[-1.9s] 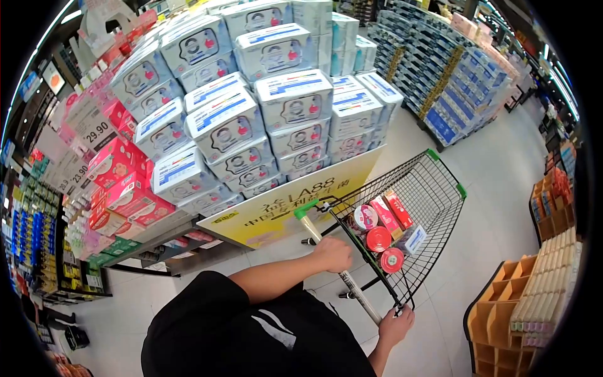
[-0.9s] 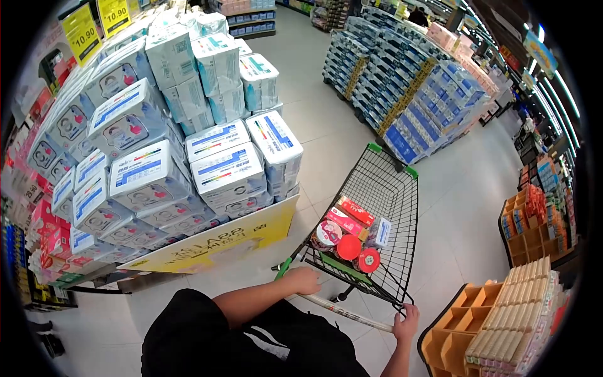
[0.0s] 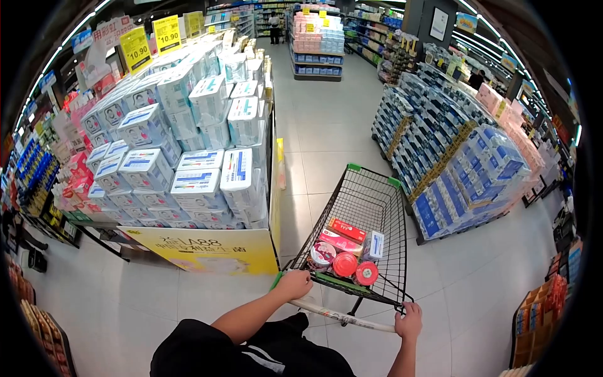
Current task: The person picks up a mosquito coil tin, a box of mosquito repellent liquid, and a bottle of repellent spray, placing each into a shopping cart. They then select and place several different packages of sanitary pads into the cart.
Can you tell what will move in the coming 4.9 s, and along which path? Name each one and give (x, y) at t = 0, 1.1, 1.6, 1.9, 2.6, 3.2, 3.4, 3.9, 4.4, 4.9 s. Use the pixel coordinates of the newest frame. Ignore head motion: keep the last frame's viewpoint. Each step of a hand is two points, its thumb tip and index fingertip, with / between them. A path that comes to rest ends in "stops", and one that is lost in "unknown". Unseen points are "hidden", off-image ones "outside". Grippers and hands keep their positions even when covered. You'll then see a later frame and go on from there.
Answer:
wire shopping cart with green trim: (353, 240) (338, 170) (341, 150) (337, 144) (322, 137) (321, 136) (316, 140) (312, 136) stops
left hand: (310, 283)/(306, 282) (328, 202)/(323, 205) (326, 182)/(321, 186) (324, 177)/(319, 182) (321, 165)/(314, 169) (314, 162)/(308, 167) (313, 162)/(308, 167) (317, 158)/(311, 158) (303, 140)/(298, 143) (264, 123)/(260, 112)
right hand: (399, 315)/(404, 305) (396, 212)/(397, 203) (386, 189)/(385, 182) (381, 178)/(380, 172) (372, 162)/(370, 158) (363, 159)/(363, 154) (353, 151)/(352, 146) (303, 115)/(296, 107) (280, 115)/(269, 107) (258, 117)/(244, 102)

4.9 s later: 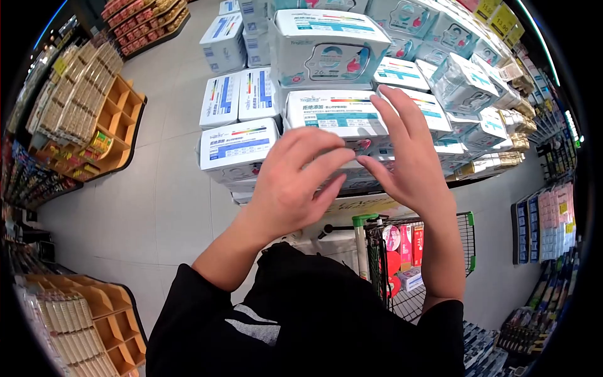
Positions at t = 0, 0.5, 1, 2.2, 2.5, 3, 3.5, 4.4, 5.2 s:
wire shopping cart with green trim: (413, 256) (413, 256) (413, 256) (413, 256) (413, 256) (413, 256) (413, 256) (413, 256) (440, 266)
white and teal sanitary pad pack: (337, 121) (328, 125) (352, 170) (424, 248) (436, 261) (438, 304) (443, 320) (441, 314) (432, 296)
left hand: (336, 175)/(349, 155) (304, 164)/(283, 103) (327, 203)/(288, 126) (402, 237)/(396, 185) (412, 234)/(413, 232) (431, 287)/(427, 259) (437, 304)/(436, 274) (400, 313)/(422, 306) (383, 283)/(388, 280)
right hand: (369, 156)/(376, 100) (344, 154)/(336, 110) (377, 189)/(450, 164) (426, 301)/(448, 247) (443, 309)/(458, 265) (444, 327)/(453, 297) (443, 341)/(453, 312) (430, 307)/(441, 318) (419, 289)/(436, 301)

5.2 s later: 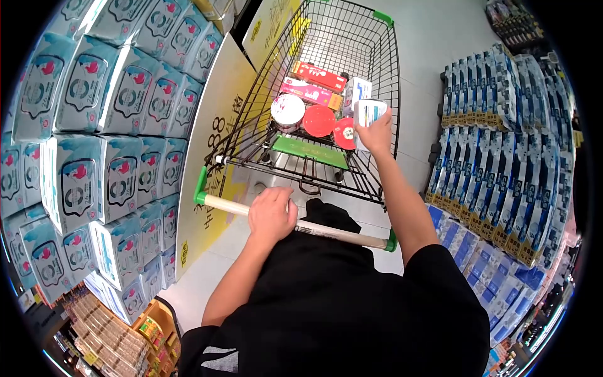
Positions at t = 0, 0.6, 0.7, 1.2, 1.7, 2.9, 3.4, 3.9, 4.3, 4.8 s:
wire shopping cart with green trim: (320, 99) (310, 96) (307, 94) (310, 89) (311, 101) (341, 32) (341, 5) outside outside outside
white and teal sanitary pad pack: (370, 121) (341, 129) (334, 130) (352, 11) stops
left hand: (289, 200)/(290, 191) (290, 202)/(290, 193) (289, 203)/(290, 194) (292, 208)/(288, 199) (232, 183)/(230, 177) (279, 54)/(273, 58) (300, 15)/(296, 19) outside outside outside
right hand: (358, 122)/(392, 107) (333, 131)/(356, 108) (332, 132)/(348, 110) (340, 145)/(348, 126) (352, 217)/(363, 196) (398, 97)/(397, 89) (406, 52)/(405, 48) (413, 24)/(411, 20) (410, 17)/(404, 5) outside

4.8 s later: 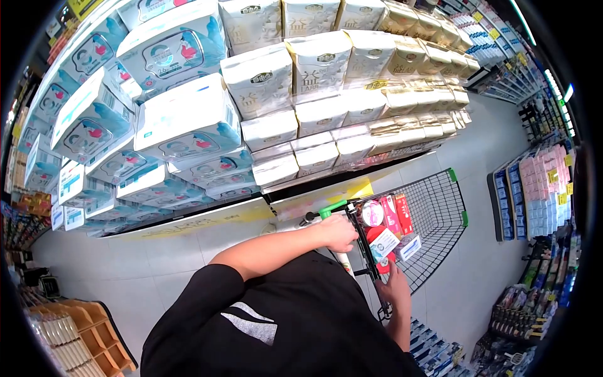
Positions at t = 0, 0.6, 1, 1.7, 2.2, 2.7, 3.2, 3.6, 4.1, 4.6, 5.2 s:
white sanitary pad pack with gold sides: (258, 81) (258, 81) (258, 81) (294, 146) (339, 209) (350, 227) (392, 260) (422, 281) (425, 310) (421, 309) (408, 258)
left hand: (347, 248)/(348, 240) (341, 223)/(353, 210) (255, 192)/(259, 179) (254, 169)/(219, 102) (321, 220)/(313, 159) (351, 200)/(388, 238) (377, 219)/(391, 232) (411, 276)/(416, 250) (413, 303)/(427, 283) (383, 281)/(401, 269) (358, 245)/(367, 238)
right hand: (377, 281)/(391, 261) (366, 138)/(362, 97) (272, 90)/(246, 40) (306, 156)/(276, 116) (344, 246)/(378, 175) (387, 245)/(391, 199) (419, 278)/(426, 245) (403, 294)/(439, 288) (403, 313)/(422, 305) (417, 320)/(408, 304) (395, 256)/(410, 262)

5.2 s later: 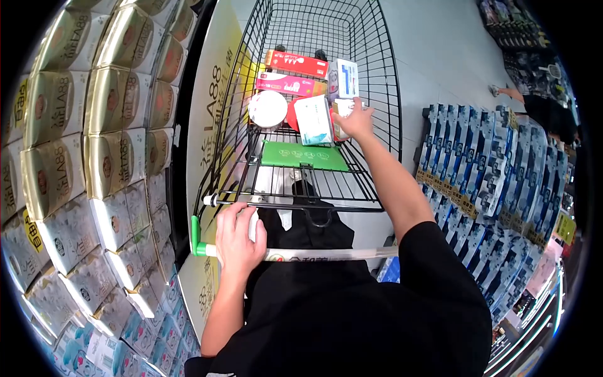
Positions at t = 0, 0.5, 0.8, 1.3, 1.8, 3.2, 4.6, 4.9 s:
wire shopping cart with green trim: (301, 102) (301, 103) (300, 99) (293, 101) (306, 84) (293, 19) (258, 16) (258, 16)
white sanitary pad pack with gold sides: (343, 117) (341, 124) (358, 55) stops
gold LA88 sanitary pad pack: (55, 174) (55, 174) (55, 174) (55, 174) (55, 174) (55, 174) (26, 152) (21, 149)
left hand: (257, 222)/(253, 207) (259, 222)/(254, 208) (258, 228)/(252, 213) (262, 224)/(254, 211) (269, 200)/(267, 196) (236, 138)/(232, 122) unknown
right hand: (334, 117)/(358, 99) (342, 142)/(362, 115) (356, 180)/(362, 147) (363, 234)/(374, 213) (381, 202)/(391, 175) (318, 142)/(323, 139) unknown

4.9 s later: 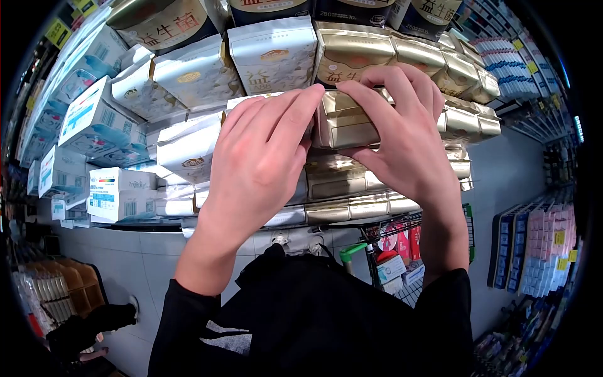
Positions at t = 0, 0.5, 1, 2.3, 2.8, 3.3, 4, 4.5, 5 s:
wire shopping cart with green trim: (405, 253) (405, 253) (405, 253) (430, 281) (431, 270) (429, 263) (432, 259) (422, 262) (418, 273)
gold LA88 sanitary pad pack: (351, 120) (388, 208) (379, 245) (441, 311) (430, 282) (419, 268) stops
left hand: (298, 142)/(317, 96) (374, 268)/(357, 166) (363, 264)/(359, 210) (381, 281)/(403, 265) (376, 276)/(392, 263) (374, 274)/(386, 264) (374, 272)/(383, 264) (371, 278)/(379, 267) (369, 280)/(376, 273)
right hand: (364, 147)/(346, 89) (413, 270)/(446, 141) (430, 258)/(421, 200) (439, 310)/(448, 312) (427, 280)/(437, 285) (418, 265)/(424, 266) (406, 266)/(414, 254) (381, 314)/(399, 303) (380, 312)/(393, 300)

